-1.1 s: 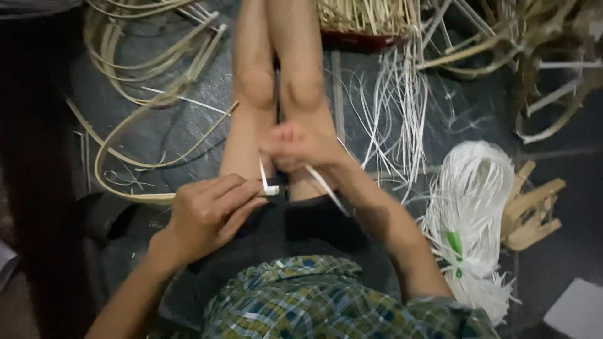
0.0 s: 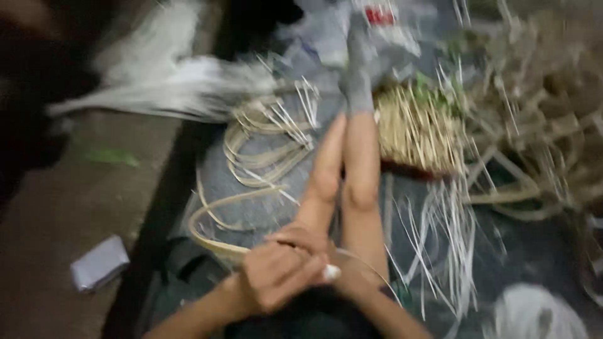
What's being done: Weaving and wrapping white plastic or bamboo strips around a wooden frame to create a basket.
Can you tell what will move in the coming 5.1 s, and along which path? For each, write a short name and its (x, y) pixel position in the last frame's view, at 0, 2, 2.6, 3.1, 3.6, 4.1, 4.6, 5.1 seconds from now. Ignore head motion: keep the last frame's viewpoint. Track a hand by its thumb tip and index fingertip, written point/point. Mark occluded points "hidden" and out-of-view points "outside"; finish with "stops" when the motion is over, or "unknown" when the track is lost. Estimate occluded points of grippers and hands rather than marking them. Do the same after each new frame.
curved bamboo frame with cross stick: (195, 220) (217, 119) (349, 175) (344, 175) (332, 167) (330, 176) (329, 167) (322, 175)
white plastic wrapping strip: (339, 259) (301, 158) (325, 208) (323, 230) (320, 203) (318, 222) (312, 201) (340, 215)
left hand: (319, 274)/(319, 257) (203, 146)/(208, 142) (308, 211)/(310, 199) (311, 223)/(315, 213) (308, 222)/(312, 209) (299, 214)/(307, 204) (303, 217)/(305, 202) (298, 214)/(304, 203)
right hand: (280, 260)/(277, 239) (593, 189)/(588, 157) (330, 217)/(335, 201) (334, 231)/(337, 221) (334, 177)/(340, 158) (327, 240)/(326, 231) (317, 180)/(326, 182) (355, 207)/(351, 203)

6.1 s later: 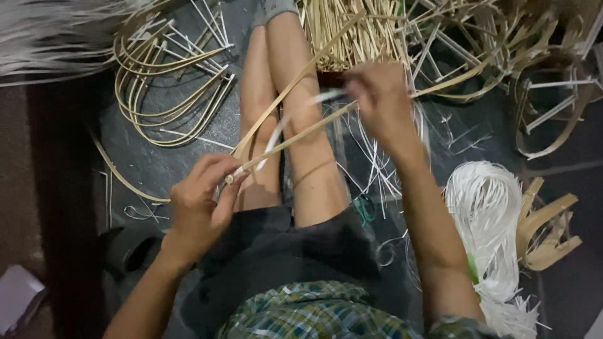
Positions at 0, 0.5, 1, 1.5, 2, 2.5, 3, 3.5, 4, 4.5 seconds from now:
curved bamboo frame with cross stick: (254, 129) (255, 118) (241, 124) (262, 122) (168, 100) (249, 145) (259, 139) (249, 134) (217, 121) (196, 103)
white plastic wrapping strip: (287, 118) (244, 164) (290, 105) (281, 140) (265, 163) (282, 166) (292, 163) (298, 187) (286, 213) (295, 232)
left hand: (240, 173)/(239, 160) (242, 180)/(242, 162) (229, 167)/(226, 157) (245, 166)/(245, 152) (236, 138)/(234, 122) (247, 203)/(251, 187) (248, 211)/(254, 199) (245, 200)/(253, 188) (239, 181)/(245, 167) (246, 181)/(256, 166)
right hand: (342, 90)/(341, 78) (243, 158)/(245, 145) (344, 63)/(345, 56) (313, 129)/(301, 89) (290, 189)/(278, 174) (305, 159)/(297, 159) (316, 149)/(306, 148) (302, 183)/(297, 184) (313, 220)/(302, 219) (320, 245)/(312, 244)

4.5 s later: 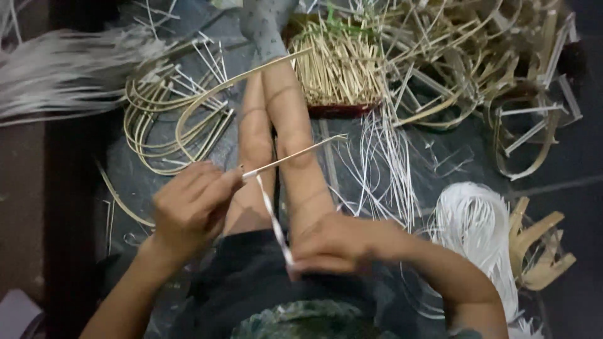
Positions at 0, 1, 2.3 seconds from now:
curved bamboo frame with cross stick: (182, 121) (209, 128) (179, 127)
white plastic wrapping strip: (280, 235) (312, 153) (360, 148)
left hand: (231, 190)/(240, 174) (239, 213)/(247, 196) (202, 178)/(209, 172)
right hand: (305, 246)/(298, 247) (323, 157)/(315, 163) (470, 124)/(467, 144)

